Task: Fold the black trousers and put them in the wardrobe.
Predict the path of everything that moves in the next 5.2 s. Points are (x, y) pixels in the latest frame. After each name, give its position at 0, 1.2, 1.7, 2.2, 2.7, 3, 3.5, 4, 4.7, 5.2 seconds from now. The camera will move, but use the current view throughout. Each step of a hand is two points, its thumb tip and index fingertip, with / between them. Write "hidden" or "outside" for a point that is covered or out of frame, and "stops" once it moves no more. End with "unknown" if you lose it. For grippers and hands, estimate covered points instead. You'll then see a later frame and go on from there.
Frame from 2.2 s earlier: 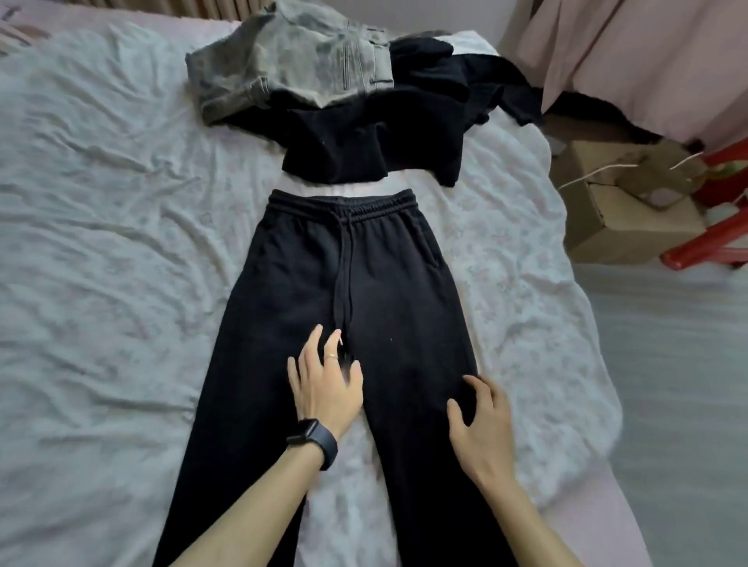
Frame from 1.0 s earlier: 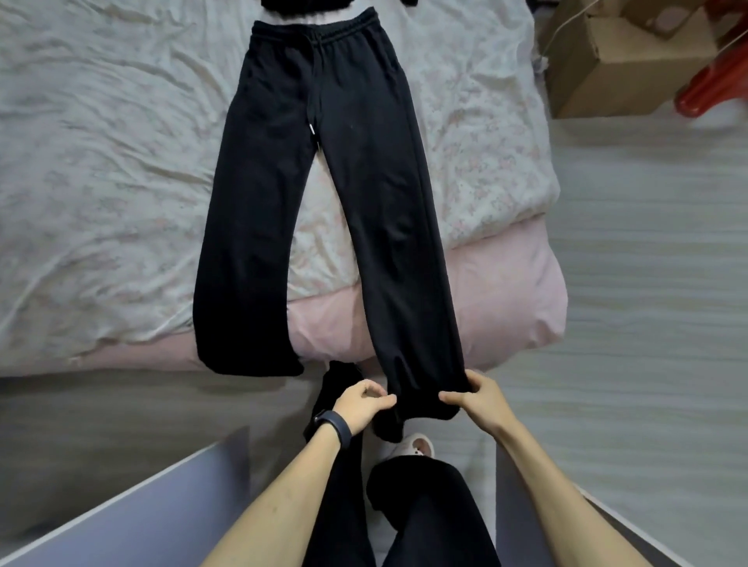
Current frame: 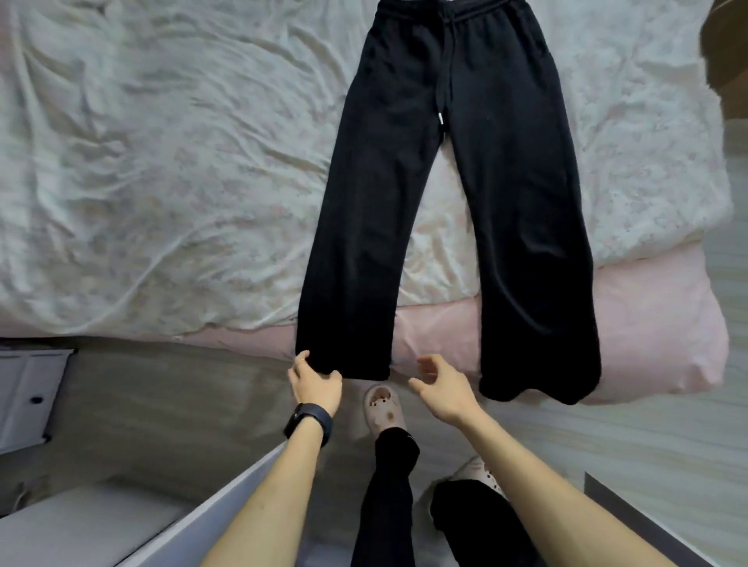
black trousers: (453, 123) (446, 136) (447, 131) (447, 131) (458, 136) (465, 131) (385, 160) (391, 168) (393, 168) (407, 117)
left hand: (334, 373)/(310, 354) (296, 437)/(281, 420) (518, 314)/(501, 299) (594, 327)/(551, 322) (580, 332)/(568, 333) (542, 359)/(534, 346) (340, 372)/(337, 371) (299, 356)/(304, 355) (355, 180)/(354, 172) (450, 117)/(430, 98)
right hand: (410, 379)/(418, 360) (395, 444)/(406, 433) (570, 258)/(579, 254) (559, 205)/(573, 211) (596, 200)/(594, 211) (601, 193)/(593, 194) (375, 197)/(376, 187) (329, 211)/(339, 196) (401, 149)/(412, 140) (479, 23)/(494, 46)

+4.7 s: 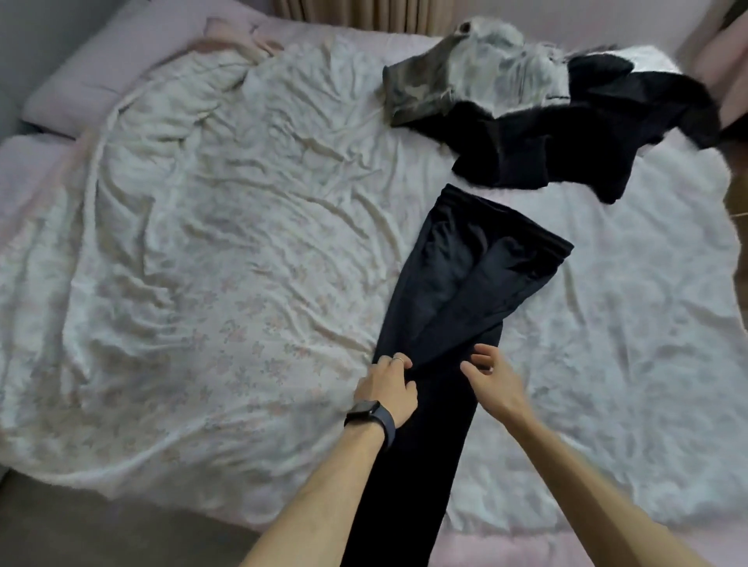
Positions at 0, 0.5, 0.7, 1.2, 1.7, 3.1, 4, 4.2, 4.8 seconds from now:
black trousers: (442, 345) (456, 285) (457, 280) (445, 303) (450, 291) (429, 339) (448, 458) (446, 487) (444, 521)
left hand: (412, 378)/(410, 363) (509, 319)/(489, 291) (502, 295)/(494, 290) (424, 242)/(412, 238) (461, 192)/(459, 181) (347, 510)/(343, 492) outside outside outside
right hand: (465, 360)/(474, 344) (545, 239)/(552, 252) (558, 228)/(560, 236) (505, 204)/(508, 210) (500, 200)/(507, 212) (422, 501)/(423, 482) outside outside outside

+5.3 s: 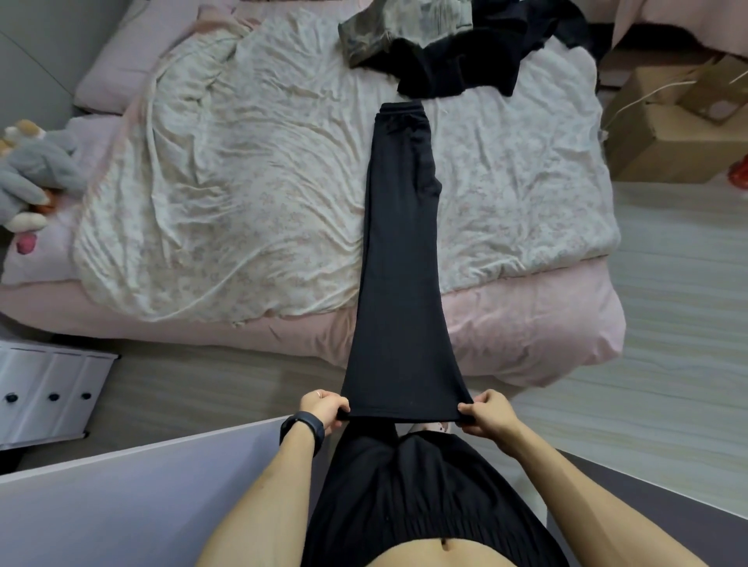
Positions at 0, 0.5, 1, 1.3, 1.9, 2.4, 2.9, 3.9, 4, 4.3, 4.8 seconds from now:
black trousers: (401, 263) (404, 261) (404, 211) (398, 177) (408, 168) (411, 168) (401, 166) (402, 176) (401, 173) (401, 173) (410, 212)
left hand: (345, 413)/(340, 404) (357, 392)/(373, 385) (353, 247)/(358, 218) (365, 151)/(364, 150) (383, 136)/(377, 136) (397, 133)/(392, 138) (372, 119)/(361, 121) (376, 256)/(387, 226) (381, 248)/(389, 220) (379, 243)/(386, 224) (373, 274)/(390, 258)
right hand: (461, 407)/(474, 404) (474, 377)/(484, 372) (464, 212)/(460, 210) (457, 145)/(452, 156) (449, 131)/(449, 133) (457, 128)/(455, 128) (428, 105)/(436, 104) (428, 246)/(419, 228) (430, 239)/(421, 228) (436, 238)/(426, 228) (451, 279)/(433, 259)

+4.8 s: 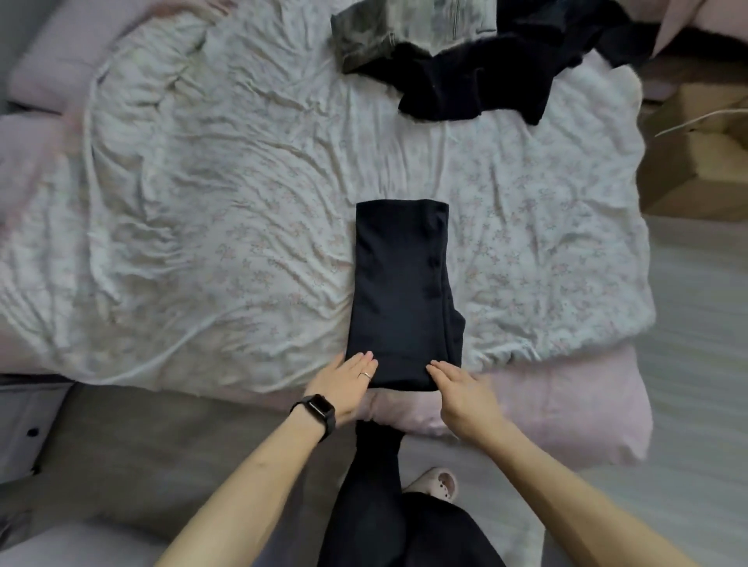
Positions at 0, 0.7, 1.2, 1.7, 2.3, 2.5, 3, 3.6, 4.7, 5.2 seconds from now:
black trousers: (403, 296) (409, 295) (410, 284) (403, 290) (405, 295) (408, 291) (413, 271) (401, 247) hidden hidden
left hand: (351, 380)/(375, 354) (368, 246)/(370, 240) (390, 249)/(392, 227) (400, 288)/(401, 259) (421, 255)/(409, 248) (422, 255)/(410, 252) (379, 261)/(372, 253) (360, 244)/(349, 223) unknown
right hand: (451, 395)/(429, 360) (444, 250)/(443, 242) (433, 242)/(444, 225) (409, 280)/(415, 254) (422, 333)/(432, 349) (433, 319)/(438, 328) (455, 248)/(461, 242) (449, 249)/(451, 210) unknown

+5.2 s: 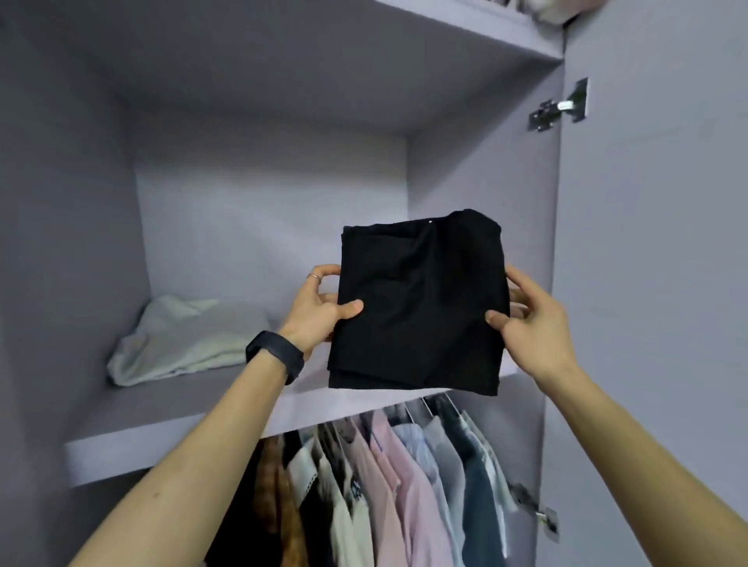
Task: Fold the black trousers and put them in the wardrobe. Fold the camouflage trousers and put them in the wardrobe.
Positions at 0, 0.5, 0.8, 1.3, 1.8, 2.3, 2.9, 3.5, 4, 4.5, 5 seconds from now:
black trousers: (418, 304) (367, 258) (389, 257) (388, 281) (384, 291) (380, 293) (383, 278) (407, 275) hidden hidden hidden
left hand: (361, 304)/(349, 274) (327, 257)/(316, 247) (355, 260)/(354, 260) (361, 257)/(336, 249) (380, 284)/(361, 277) (379, 286)/(361, 282) (363, 276)/(352, 272) (180, 360)/(164, 330) outside unknown
right hand: (492, 317)/(492, 261) (414, 254)/(411, 224) (421, 243)/(421, 225) (406, 268)/(405, 263) (382, 281)/(391, 277) (376, 282)/(375, 280) (378, 266)/(378, 264) (255, 327)/(244, 307) (81, 538)/(32, 513) unknown

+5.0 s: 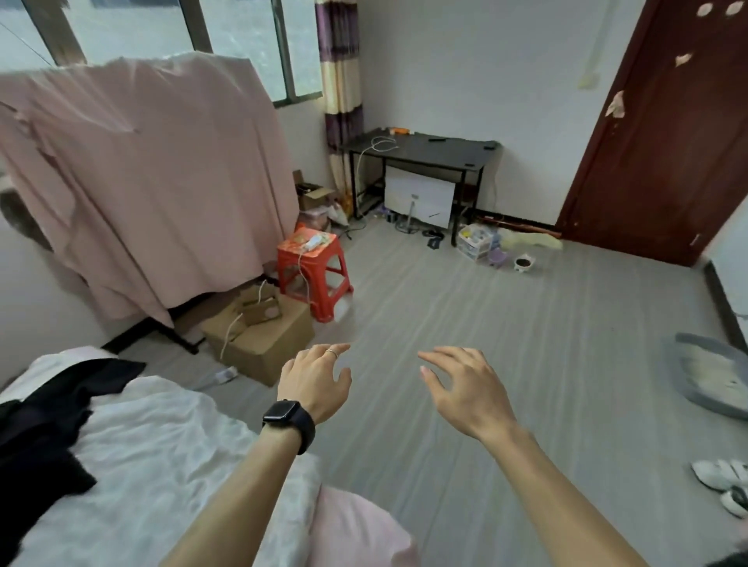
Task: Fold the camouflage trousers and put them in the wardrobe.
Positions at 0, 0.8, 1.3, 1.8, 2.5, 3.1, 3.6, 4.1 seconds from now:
left hand: (346, 367)/(348, 342) (250, 294)/(237, 289) (93, 346)/(70, 347) outside outside outside outside outside
right hand: (424, 367)/(418, 353) (291, 259)/(281, 255) (153, 280)/(136, 279) outside outside outside outside outside

